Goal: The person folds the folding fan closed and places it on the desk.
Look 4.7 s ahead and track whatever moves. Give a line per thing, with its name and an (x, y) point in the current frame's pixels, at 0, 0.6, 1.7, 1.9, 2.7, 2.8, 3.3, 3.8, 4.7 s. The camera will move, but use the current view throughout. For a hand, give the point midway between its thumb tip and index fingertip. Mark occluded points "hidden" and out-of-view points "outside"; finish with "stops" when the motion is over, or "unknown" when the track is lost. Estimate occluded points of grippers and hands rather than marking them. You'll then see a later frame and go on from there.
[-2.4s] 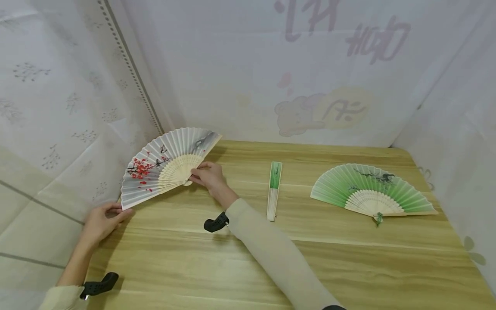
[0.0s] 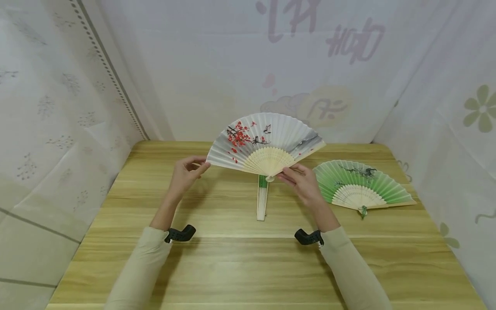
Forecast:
white folding fan with red blossoms: (267, 146) (266, 149) (263, 152) (261, 153) (260, 154) (261, 154) (260, 156) stops
left hand: (202, 163) (202, 164) (201, 162) (201, 160) (204, 152) (205, 151) (210, 147) (212, 145) (222, 138)
right hand: (278, 170) (281, 172) (276, 172) (275, 172) (272, 170) (271, 170) (268, 171) (266, 170) (261, 169)

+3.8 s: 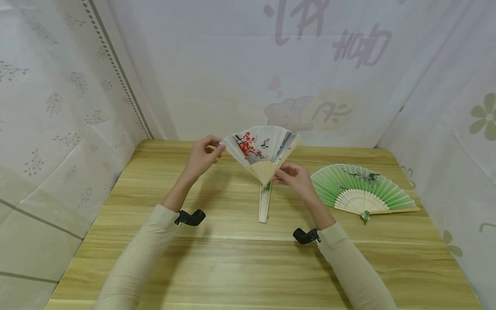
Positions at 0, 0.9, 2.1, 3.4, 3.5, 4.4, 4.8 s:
left hand: (217, 146) (227, 139) (234, 135) (234, 139) stops
right hand: (270, 172) (265, 170) (258, 171) (258, 174) stops

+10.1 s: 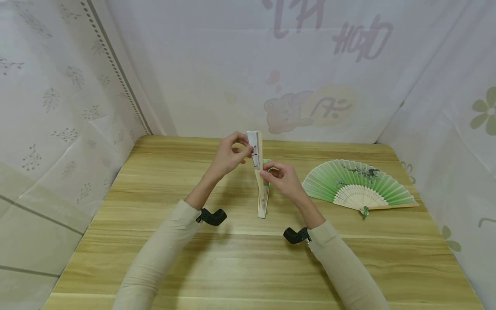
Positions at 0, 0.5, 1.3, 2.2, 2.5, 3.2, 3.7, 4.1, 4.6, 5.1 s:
white folding fan with red blossoms: (257, 166) (256, 166) (258, 165) (258, 166) (256, 167) (246, 170) (239, 173) (231, 176) (224, 180) (220, 182)
left hand: (245, 145) (245, 145) (247, 153) (248, 168) (246, 169) (235, 172) (228, 176) (221, 179) (213, 183) (209, 186)
right hand: (255, 173) (253, 173) (253, 171) (254, 169) (253, 170) (244, 173) (235, 178) (228, 181) (221, 184) (216, 187)

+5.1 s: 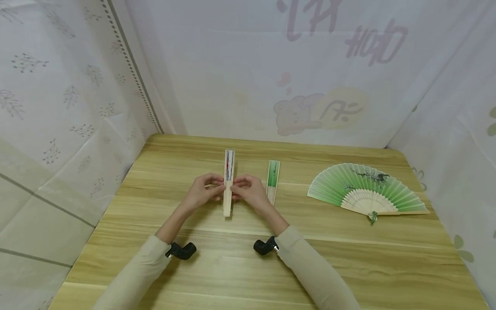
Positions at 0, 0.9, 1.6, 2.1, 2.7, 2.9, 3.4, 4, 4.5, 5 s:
left hand: (217, 185) (213, 188) (213, 189) (209, 190) (212, 188) (217, 186) (232, 180) (251, 175) (264, 175) (278, 180)
right hand: (225, 186) (220, 189) (219, 189) (219, 191) (233, 186) (239, 183) (256, 179) (279, 177) (303, 178) (322, 184)

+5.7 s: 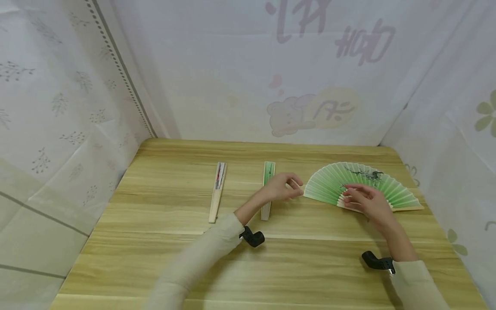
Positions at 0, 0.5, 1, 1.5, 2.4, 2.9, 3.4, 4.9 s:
left hand: (296, 191) (304, 199) (303, 200) (300, 198) (299, 197) (300, 196) (300, 194) (296, 185)
right hand: (342, 189) (357, 197) (372, 203) (384, 213) (383, 213) (380, 210) (377, 209) (379, 205)

